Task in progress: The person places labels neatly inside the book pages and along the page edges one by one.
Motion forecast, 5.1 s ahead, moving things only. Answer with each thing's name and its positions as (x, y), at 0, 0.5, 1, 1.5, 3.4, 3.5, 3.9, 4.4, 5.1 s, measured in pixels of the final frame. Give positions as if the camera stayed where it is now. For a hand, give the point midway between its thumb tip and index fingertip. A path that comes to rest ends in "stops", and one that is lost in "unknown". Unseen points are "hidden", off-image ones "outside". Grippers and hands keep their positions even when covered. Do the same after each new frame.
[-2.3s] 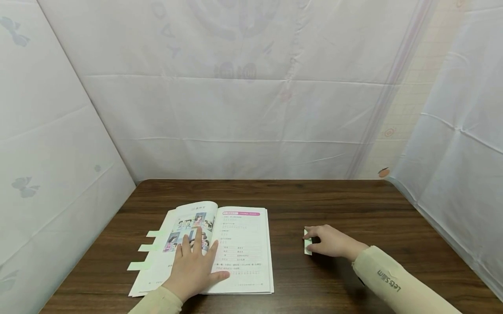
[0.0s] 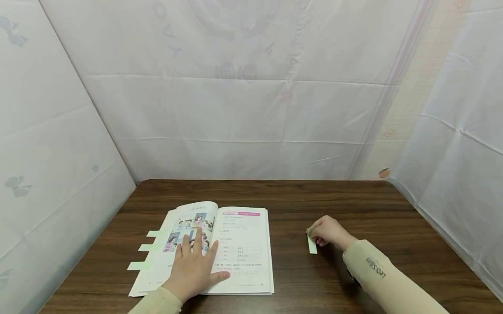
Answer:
light green sticky label: hidden hidden (313, 234) (312, 233) (301, 228) (300, 227) (296, 227) (292, 228) (282, 233)
right hand: (303, 238) (303, 237) (303, 235) (302, 233) (296, 229) (296, 230) (290, 233) (287, 232) (275, 235)

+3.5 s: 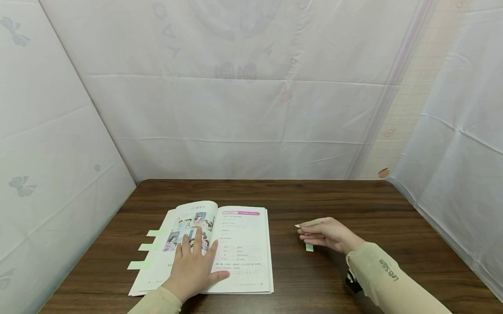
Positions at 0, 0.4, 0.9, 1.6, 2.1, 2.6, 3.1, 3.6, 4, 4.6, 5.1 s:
light green sticky label: (299, 227) (295, 227) (291, 228) (281, 233) (278, 239) (276, 246) (273, 257) stops
right hand: (295, 230) (290, 232) (286, 231) (275, 235) (274, 243) (268, 247) (262, 256) (261, 260) stops

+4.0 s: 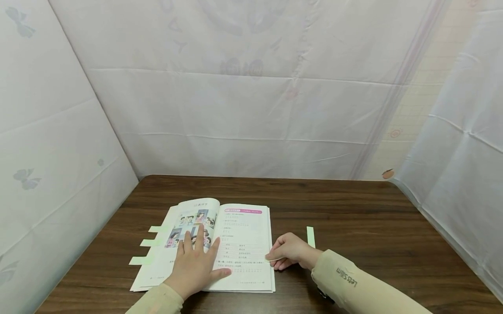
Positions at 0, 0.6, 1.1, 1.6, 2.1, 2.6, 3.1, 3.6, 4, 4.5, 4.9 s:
right hand: (261, 259) (261, 258) (261, 259) (262, 261) (269, 263) (279, 253) (297, 242) (302, 246) (303, 249) (303, 249) (307, 246)

